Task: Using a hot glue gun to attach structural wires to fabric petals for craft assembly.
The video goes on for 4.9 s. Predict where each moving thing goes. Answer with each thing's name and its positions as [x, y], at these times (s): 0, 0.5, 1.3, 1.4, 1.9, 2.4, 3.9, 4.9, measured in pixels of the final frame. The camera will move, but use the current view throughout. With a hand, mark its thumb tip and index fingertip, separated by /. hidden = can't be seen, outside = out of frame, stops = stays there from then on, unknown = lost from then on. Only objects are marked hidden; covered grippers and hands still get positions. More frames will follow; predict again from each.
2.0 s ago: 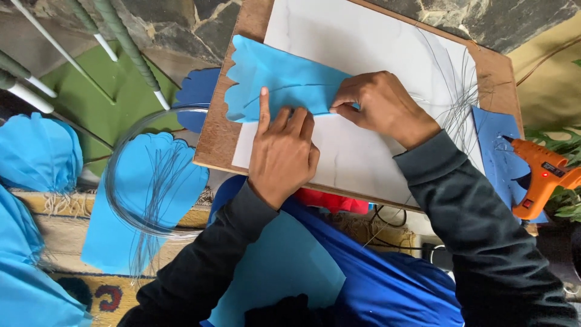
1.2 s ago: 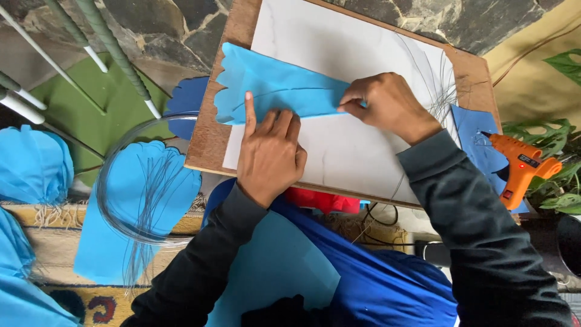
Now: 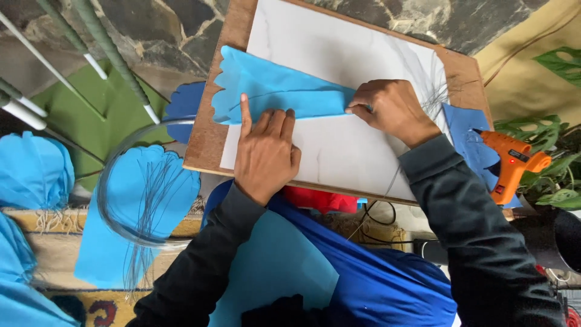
light blue scalloped fabric petal with wire ribs: [275, 89] [278, 93] [240, 147] [249, 138] [325, 138] [344, 115] [310, 104] [284, 105]
left hand: [288, 142]/[290, 112] [289, 155]/[304, 124] [306, 228]/[285, 166] [304, 215]/[294, 164] [327, 209]/[343, 190] [324, 196]/[275, 139] [300, 126]/[326, 122] [296, 138]/[313, 115]
right hand: [353, 107]/[354, 106] [342, 111]/[338, 99] [396, 199]/[383, 200] [406, 205]/[386, 197] [352, 253]/[376, 196] [374, 187]/[381, 169] [325, 178]/[318, 161] [317, 165]/[330, 132]

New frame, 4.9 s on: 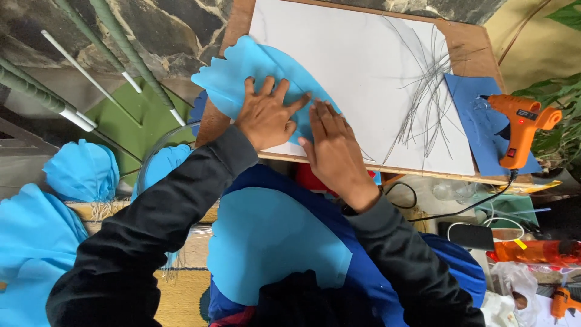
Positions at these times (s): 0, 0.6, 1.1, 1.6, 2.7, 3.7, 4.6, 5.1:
light blue scalloped fabric petal with wire ribs: [271, 89] [278, 90] [287, 88] [288, 87] [288, 89] [290, 82] [273, 94] [268, 92]
left hand: [289, 121]/[304, 98] [299, 101]/[294, 70] [293, 82]/[274, 45] [275, 60]/[264, 35] [283, 76]/[276, 42] [329, 126]/[342, 98] [311, 128]/[318, 98] [307, 125]/[325, 108]
right hand: [300, 137]/[310, 107] [309, 134]/[318, 108] [313, 130]/[324, 103] [314, 127]/[326, 102] [320, 135]/[328, 108] [328, 137]/[336, 106] [381, 141]/[375, 135] [359, 140]/[348, 126]

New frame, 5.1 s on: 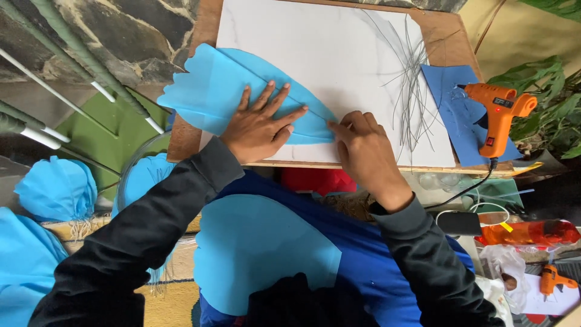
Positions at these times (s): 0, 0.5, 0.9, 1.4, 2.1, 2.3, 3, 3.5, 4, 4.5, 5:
light blue scalloped fabric petal with wire ribs: [243, 95] [248, 94] [250, 94] [249, 94] [245, 94] [245, 92] [241, 92] [238, 106] [249, 107] stops
left hand: [288, 128]/[305, 109] [314, 148]/[329, 123] [313, 152]/[328, 119] [312, 152]/[328, 128] [315, 154]/[334, 126] [316, 158]/[335, 128] [317, 162]/[333, 128] [318, 180]/[334, 140] [308, 193]/[336, 157] stops
right hand: [342, 140]/[330, 126] [354, 136]/[336, 122] [343, 159]/[327, 142] [331, 161]/[320, 141] [373, 137]/[365, 131] [370, 147]/[367, 142] [363, 137]/[364, 134] [359, 140]/[363, 138] [358, 176]/[357, 172] [356, 170]/[355, 168] [353, 169]/[356, 179]

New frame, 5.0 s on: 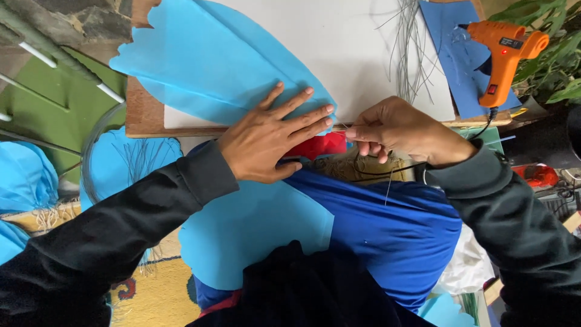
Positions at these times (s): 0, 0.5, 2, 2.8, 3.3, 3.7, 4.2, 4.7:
light blue scalloped fabric petal with wire ribs: [222, 64] [220, 65] [249, 78] [255, 81] [258, 83] [252, 56] [191, 41] [209, 47]
left hand: [295, 163]/[328, 119] [307, 157]/[325, 103] [290, 145]/[275, 61] [274, 127]/[251, 55] [240, 91]/[244, 30] [278, 223]/[291, 198] [318, 202]/[316, 178] [313, 194]/[316, 171]
right hand: [349, 135]/[352, 147] [351, 131]/[358, 145] [395, 88]/[411, 101] [407, 80]/[427, 93] [417, 97]/[419, 111] [376, 199]/[368, 204] [345, 218]/[329, 215] [352, 212]/[336, 204]

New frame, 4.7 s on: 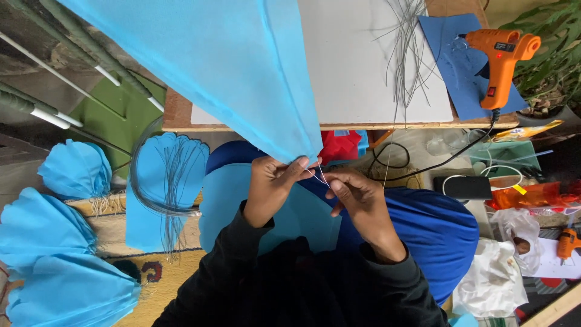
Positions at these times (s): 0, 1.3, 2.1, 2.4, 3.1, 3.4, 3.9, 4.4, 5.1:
light blue scalloped fabric petal with wire ribs: [222, 41] [257, 40] [250, 43] [264, 49] [276, 62] [266, 60] [261, 63] [260, 61] [263, 59]
left hand: [302, 161]/[306, 143] [251, 101]/[240, 102] [230, 66]/[218, 78] [247, 63]/[231, 62] [257, 77]/[265, 52] [257, 74]/[250, 45] [245, 102]/[238, 82] [245, 96]/[232, 72] [237, 89]/[221, 64]
right hand: [337, 180]/[323, 174] [332, 191]/[328, 191] [347, 162]/[343, 161] [352, 146]/[347, 145] [374, 123]/[369, 115] [332, 109]/[316, 90] [256, 97]/[245, 81] stops

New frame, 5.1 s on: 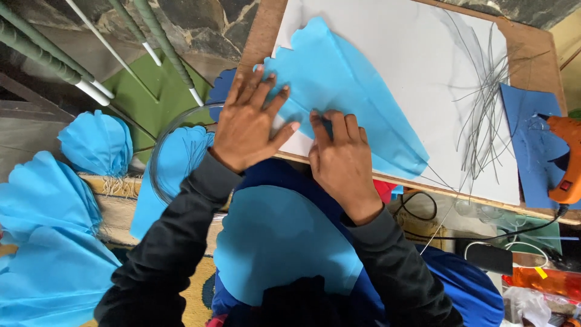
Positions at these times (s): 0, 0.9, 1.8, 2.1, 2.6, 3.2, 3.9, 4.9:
light blue scalloped fabric petal with wire ribs: [338, 98] [344, 96] [336, 98] [338, 97] [338, 98] [346, 101] [360, 108] [564, 211]
left hand: [299, 122]/[287, 89] [319, 153]/[323, 114] [351, 120]/[353, 89] [349, 121]/[342, 70] [341, 84]/[327, 42] [265, 55]/[267, 13] [371, 197]/[376, 190] outside
right hand: [319, 141]/[312, 115] [316, 159]/[325, 124] [357, 152]/[362, 128] [358, 140]/[368, 113] [358, 139]/[372, 110] [401, 160]/[419, 122] [417, 224]/[406, 234] outside

